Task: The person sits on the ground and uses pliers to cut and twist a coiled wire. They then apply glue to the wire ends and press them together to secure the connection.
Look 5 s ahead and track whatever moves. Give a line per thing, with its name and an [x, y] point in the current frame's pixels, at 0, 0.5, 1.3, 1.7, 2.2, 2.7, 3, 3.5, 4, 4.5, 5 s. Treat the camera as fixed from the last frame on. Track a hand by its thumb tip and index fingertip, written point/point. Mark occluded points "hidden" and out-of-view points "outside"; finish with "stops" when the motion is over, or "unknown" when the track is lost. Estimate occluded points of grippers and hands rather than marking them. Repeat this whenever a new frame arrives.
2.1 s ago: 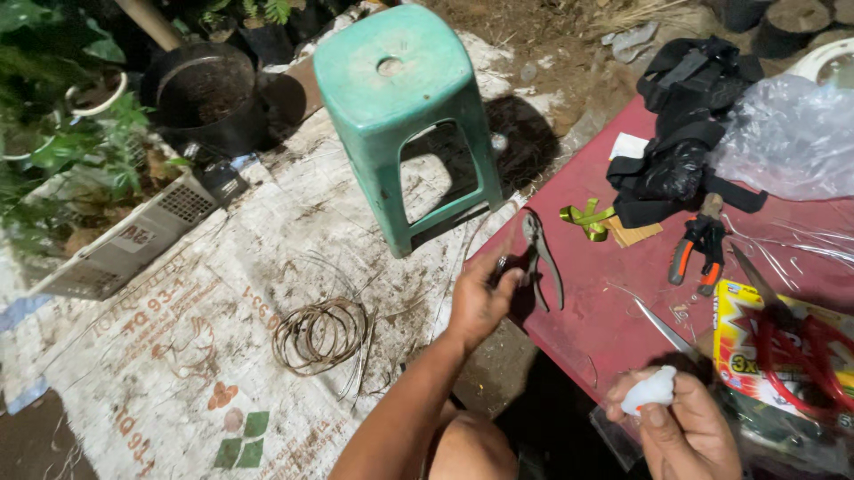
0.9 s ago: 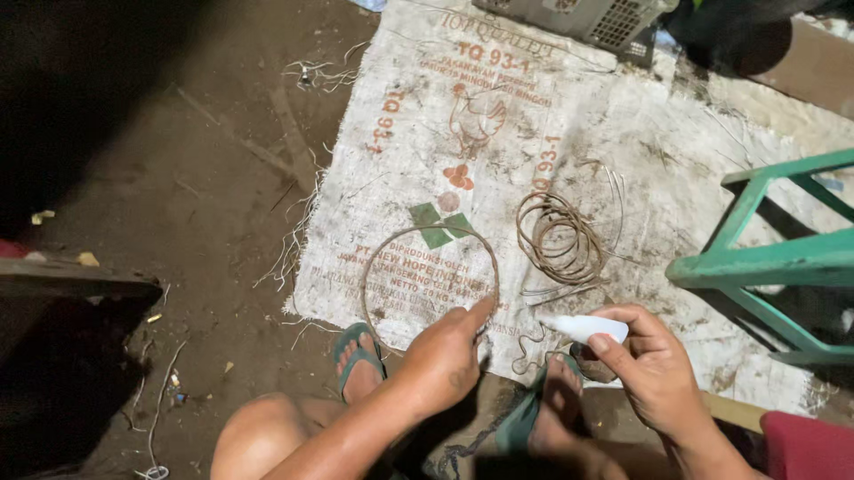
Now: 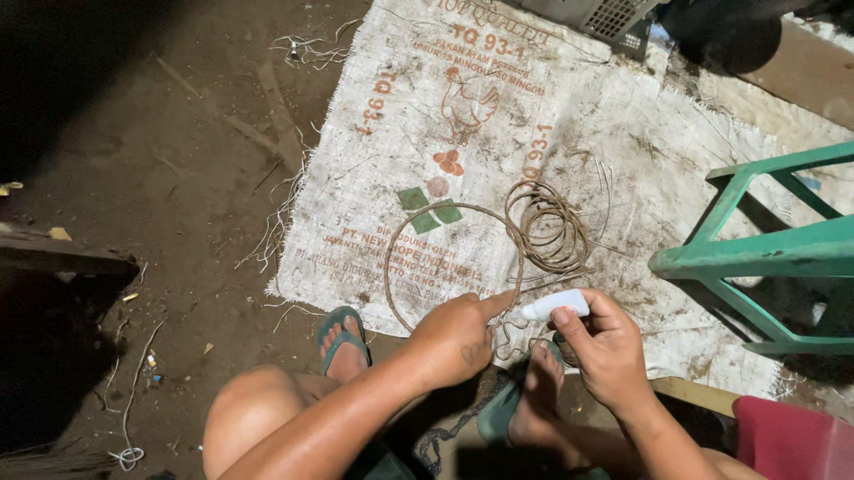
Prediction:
small white glue bottle: [558, 305] [555, 309] [550, 309] [548, 309] [544, 311] [551, 308] [547, 311] [548, 312] [546, 313] [595, 296] [578, 300]
right hand: [560, 315]/[556, 305] [554, 320]/[555, 302] [549, 319]/[548, 306] [543, 320]/[543, 305] [542, 322]/[540, 308] [547, 318]/[546, 304] [543, 323]/[542, 308] [544, 322]/[542, 306] [545, 322]/[543, 308] [606, 299]/[597, 290] [585, 309]/[584, 293]

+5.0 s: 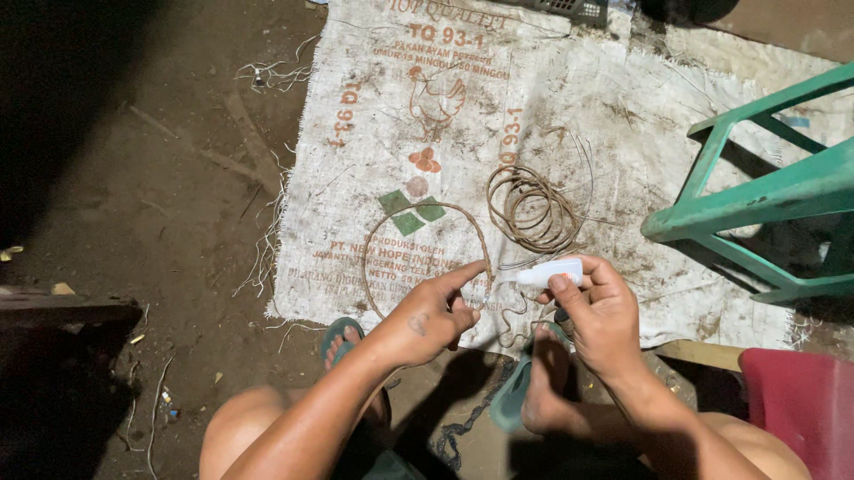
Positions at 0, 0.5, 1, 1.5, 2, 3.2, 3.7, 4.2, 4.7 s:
small white glue bottle: [551, 273] [545, 275] [548, 278] [545, 281] [548, 281] [519, 297] stops
left hand: [474, 317]/[485, 265] [475, 319]/[486, 268] [475, 319]/[486, 267] [476, 319]/[486, 268] [474, 320]/[486, 267] [453, 313]/[475, 258] stops
right hand: [558, 281]/[557, 266] [550, 283]/[550, 269] [550, 289]/[552, 272] [549, 292]/[552, 273] [548, 290]/[551, 273] [522, 309]/[522, 289] stops

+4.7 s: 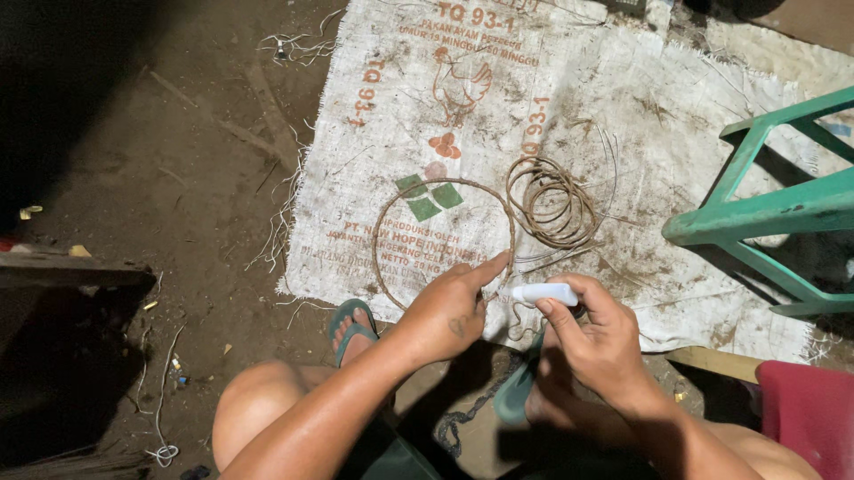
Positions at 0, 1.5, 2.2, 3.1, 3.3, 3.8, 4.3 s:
small white glue bottle: [544, 293] [561, 292] [559, 296] [570, 288] [567, 290] stops
right hand: [545, 305]/[546, 284] [567, 305]/[569, 284] [560, 309]/[565, 287] [569, 301]/[572, 282] [568, 303]/[571, 282] [562, 308]/[564, 284] [560, 308]/[563, 283]

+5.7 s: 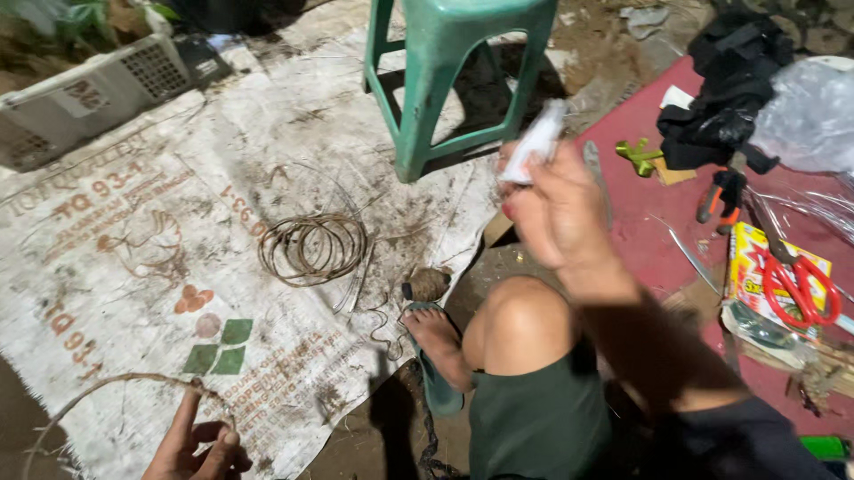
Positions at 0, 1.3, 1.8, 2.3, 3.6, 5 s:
small white glue bottle: [534, 144] [647, 189] hidden hidden hidden hidden
large twine-wrapped wire ring: [129, 444] [140, 474] [165, 446] [214, 427] [299, 429] [278, 387]
left hand: [230, 431]/[193, 390] [244, 448]/[211, 405] [259, 431]/[234, 381] [282, 436]/[263, 387] [246, 427]/[249, 432] [186, 423]/[202, 387]
right hand: [532, 160]/[530, 145] [625, 200]/[640, 194] unknown

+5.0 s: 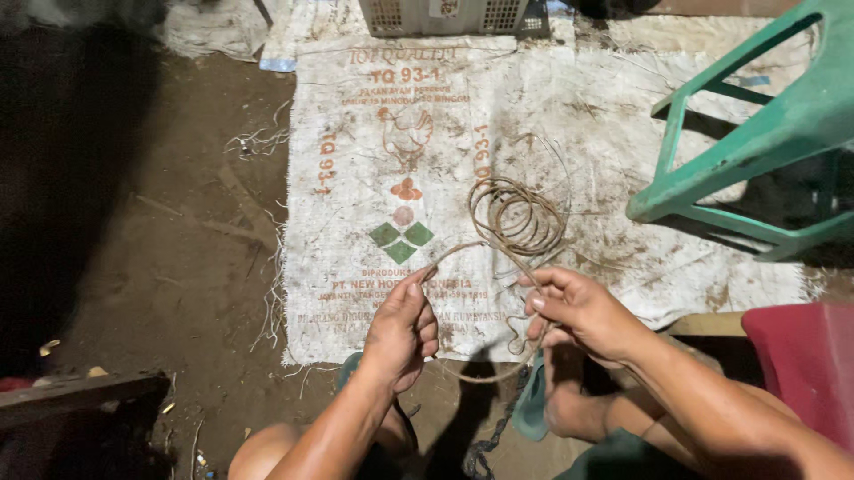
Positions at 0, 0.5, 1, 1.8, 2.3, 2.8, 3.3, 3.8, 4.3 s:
large twine-wrapped wire ring: [480, 312] [481, 319] [488, 328] [490, 338] [490, 338] [494, 340] [489, 281] [492, 271] [491, 269]
left hand: [415, 286]/[434, 269] [405, 291]/[430, 273] [425, 329]/[437, 323] [441, 340]/[462, 333] [441, 343]/[461, 335] [442, 345]/[455, 341] [452, 371]/[483, 351] [446, 347]/[471, 329] [444, 341]/[467, 322]
right hand: [538, 298]/[523, 283] [554, 303]/[532, 290] [572, 322]/[555, 314] [559, 331]/[542, 325] [559, 330]/[541, 327] [551, 332]/[542, 330] [558, 275]/[539, 265] [570, 276]/[556, 265] [570, 279]/[559, 267]

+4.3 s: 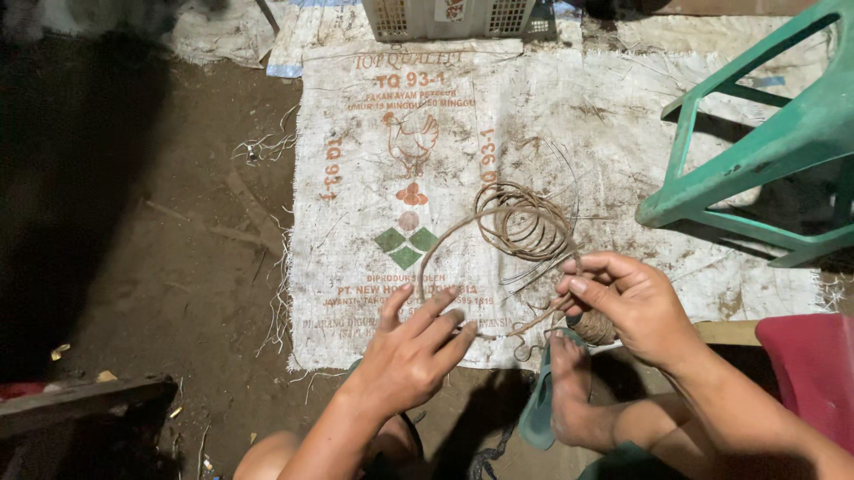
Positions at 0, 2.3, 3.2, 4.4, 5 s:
large twine-wrapped wire ring: [498, 272] [523, 219] [523, 219] [523, 219] hidden
short thin silver wire: hidden [545, 240] [535, 262] hidden [413, 257]
left hand: [449, 346]/[472, 327] [250, 368]/[240, 351] [278, 325]/[271, 311] [428, 342]/[421, 296] [379, 299]/[384, 289]
right hand: [580, 283]/[568, 270] [459, 226]/[450, 222] [552, 247]/[552, 250] [425, 353]/[438, 349] [485, 240]/[474, 232]

